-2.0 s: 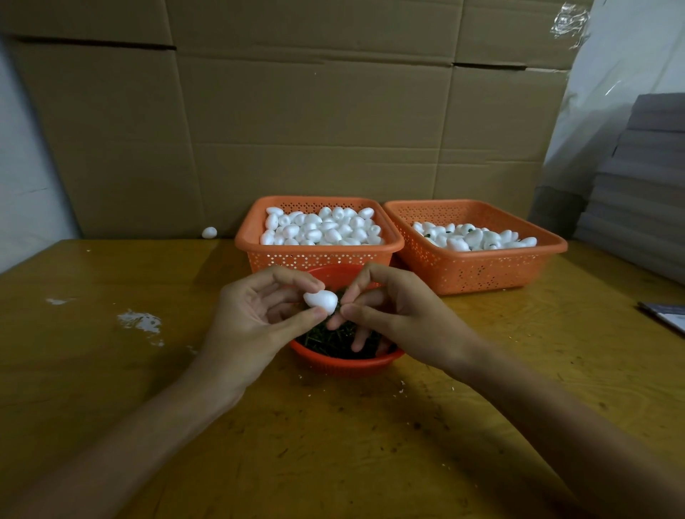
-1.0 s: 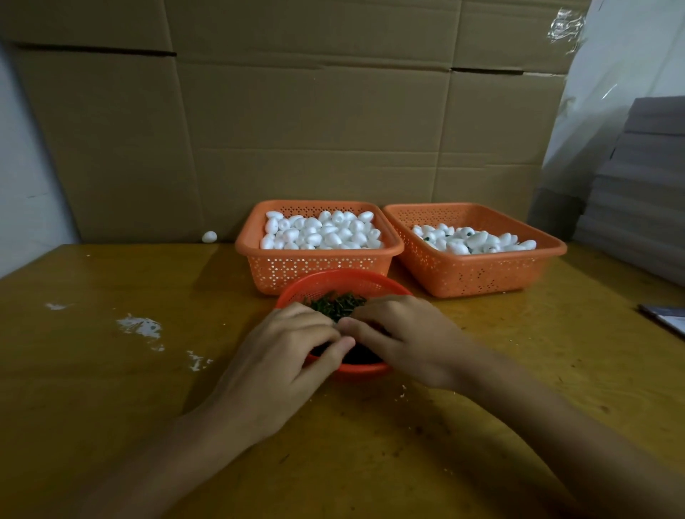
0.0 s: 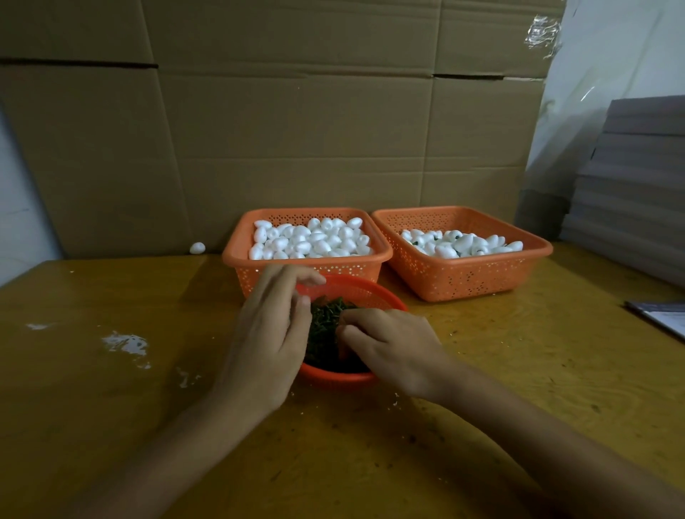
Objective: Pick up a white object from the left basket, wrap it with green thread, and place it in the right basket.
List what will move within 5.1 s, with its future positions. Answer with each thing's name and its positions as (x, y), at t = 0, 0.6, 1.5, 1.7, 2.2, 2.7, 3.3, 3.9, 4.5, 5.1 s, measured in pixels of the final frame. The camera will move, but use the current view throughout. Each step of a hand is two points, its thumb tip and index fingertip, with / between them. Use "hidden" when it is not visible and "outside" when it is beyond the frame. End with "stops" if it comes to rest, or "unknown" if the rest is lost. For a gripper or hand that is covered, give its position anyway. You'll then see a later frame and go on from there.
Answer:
white foam egg-shaped bud: hidden hidden (318, 285) (305, 308) (310, 326) (309, 325) (314, 325) (315, 337) (307, 330) (299, 309)
short green stem: hidden hidden (349, 291) (345, 289) hidden hidden hidden hidden hidden (325, 309)
left hand: (303, 291)/(321, 280) (327, 243)/(305, 252) (325, 291)/(319, 261) (317, 311)/(316, 289) (317, 334)/(315, 309) (320, 336)/(313, 308) (323, 343)/(314, 306) (327, 357)/(325, 331) (326, 342)/(312, 314) (301, 325)/(292, 295)
right hand: (339, 323)/(354, 350) (334, 333)/(347, 354) (362, 288)/(358, 318) (357, 290)/(346, 311) (334, 316)/(332, 335) (333, 314)/(332, 340) (335, 313)/(332, 340) (337, 312)/(335, 339) (335, 312)/(337, 339) (338, 315)/(332, 330)

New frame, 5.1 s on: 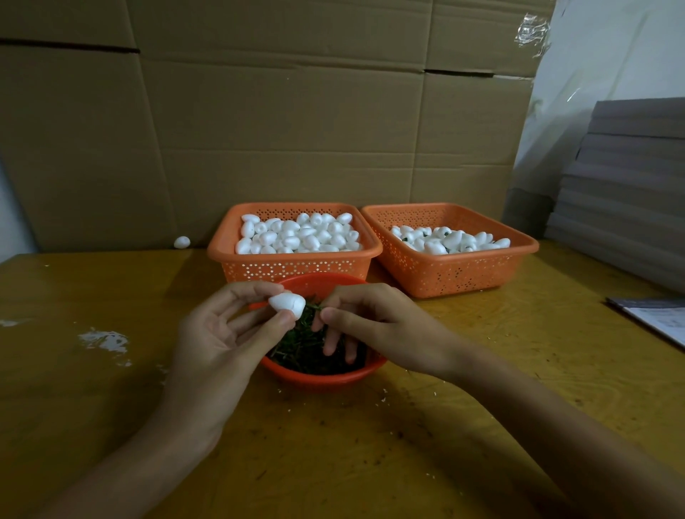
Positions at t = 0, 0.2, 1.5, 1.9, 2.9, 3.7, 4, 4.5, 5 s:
right hand: (327, 311)/(321, 326) (330, 313)/(324, 330) (470, 248)/(472, 242) (448, 248)/(450, 240) (333, 333)/(322, 320) (326, 343)/(311, 336) (326, 339)/(311, 331) (327, 336)/(314, 328) (332, 321)/(321, 311)

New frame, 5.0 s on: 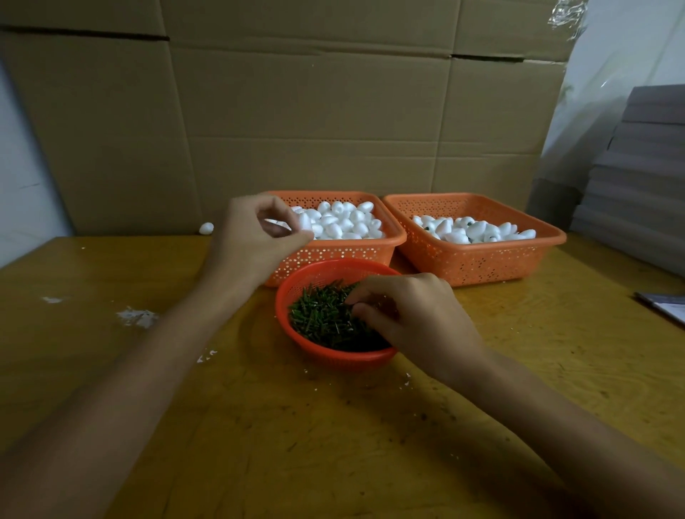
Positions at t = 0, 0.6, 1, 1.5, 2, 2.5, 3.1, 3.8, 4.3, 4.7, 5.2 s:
white foam egg-shaped bud: (303, 222) (329, 288) (323, 284) (323, 285) (325, 284) (329, 291) (350, 307) (335, 296) (334, 297) (344, 303) (346, 297)
short green stem: hidden (372, 263) (346, 287) (344, 290) (344, 285) (347, 296) hidden hidden hidden hidden hidden
left hand: (312, 239)/(296, 232) (339, 303)/(331, 277) (332, 295)/(322, 271) (331, 298)/(323, 271) (329, 297)/(321, 273) (333, 300)/(330, 274) (352, 320)/(341, 275) (350, 312)/(329, 279) (341, 314)/(338, 275) (349, 318)/(342, 283) (358, 315)/(350, 260)
right hand: (358, 306)/(347, 296) (382, 276)/(378, 266) (356, 297)/(353, 289) (358, 292)/(346, 285) (356, 291)/(359, 284) (352, 298)/(357, 291) (357, 309)/(365, 287) (349, 319)/(363, 300) (354, 318)/(364, 298) (355, 318)/(366, 297) (364, 319)/(369, 298)

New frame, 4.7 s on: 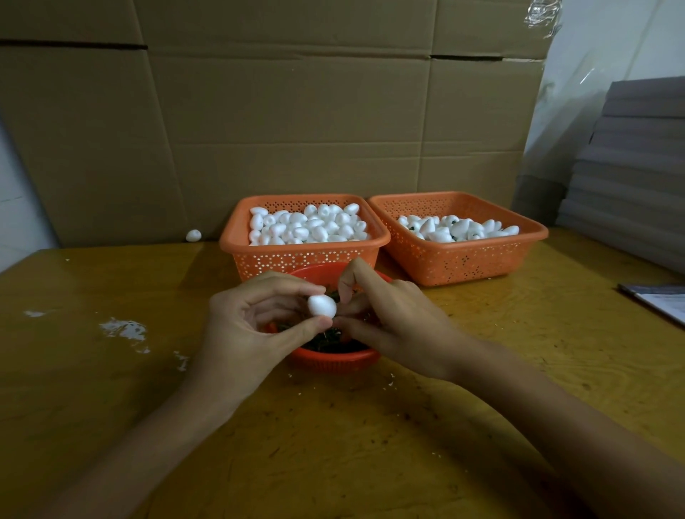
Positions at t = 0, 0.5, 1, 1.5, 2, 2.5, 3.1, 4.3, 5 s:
white foam egg-shaped bud: (322, 306) (326, 300) (462, 224) hidden hidden hidden hidden hidden hidden
white foam egg-shaped bud: hidden hidden hidden hidden hidden hidden (316, 268) (314, 289) (308, 297)
left hand: (328, 321)/(320, 286) (336, 318)/(327, 264) (355, 359)/(340, 358) (351, 364)/(341, 359) (329, 252)/(329, 226) (313, 229)/(294, 246) (319, 267)/(313, 242) (318, 295)/(314, 279) (315, 313)/(316, 289)
right hand: (336, 321)/(346, 299) (345, 321)/(349, 300) (468, 236)/(468, 231) (356, 299)/(350, 320) (354, 312)/(350, 324) stops

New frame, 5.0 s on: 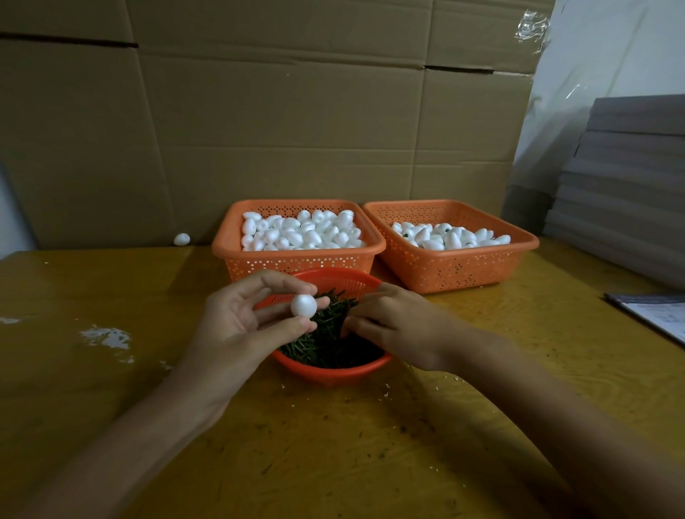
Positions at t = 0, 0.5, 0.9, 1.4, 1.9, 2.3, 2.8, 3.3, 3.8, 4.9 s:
white foam egg-shaped bud: (304, 306) (312, 320) (315, 321) (295, 295) (301, 300) (299, 294) (305, 301) (305, 299) (313, 309) (353, 284)
short green stem: hidden hidden hidden hidden (331, 289) (329, 296) (332, 302) (333, 298) (334, 313) hidden
left hand: (311, 323)/(311, 297) (323, 341)/(326, 309) (333, 334)/(328, 313) (297, 293)/(288, 283) (300, 303)/(299, 283) (295, 300)/(293, 280) (303, 310)/(303, 287) (304, 312)/(299, 293) (311, 324)/(308, 296) (332, 338)/(330, 288)
right hand: (350, 318)/(342, 331) (347, 317)/(344, 331) (346, 327)/(343, 329) (345, 314)/(338, 286) (342, 291)/(344, 287) (347, 304)/(353, 297) (346, 305)/(352, 299) (347, 302)/(355, 295) (342, 319)/(348, 308) (355, 294)/(355, 287)

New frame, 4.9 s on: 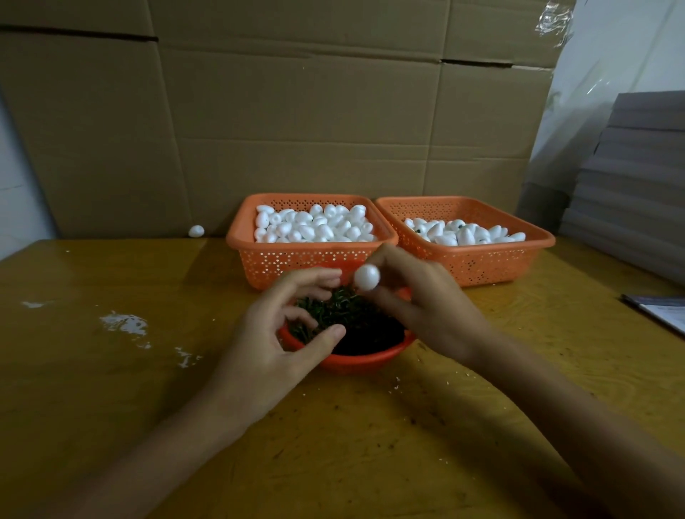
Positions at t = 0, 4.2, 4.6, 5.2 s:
white foam egg-shaped bud: hidden hidden (300, 202) (323, 308)
right hand: (368, 287)/(367, 279) (358, 288)/(352, 313) (362, 282)/(354, 314) (357, 285)/(371, 313)

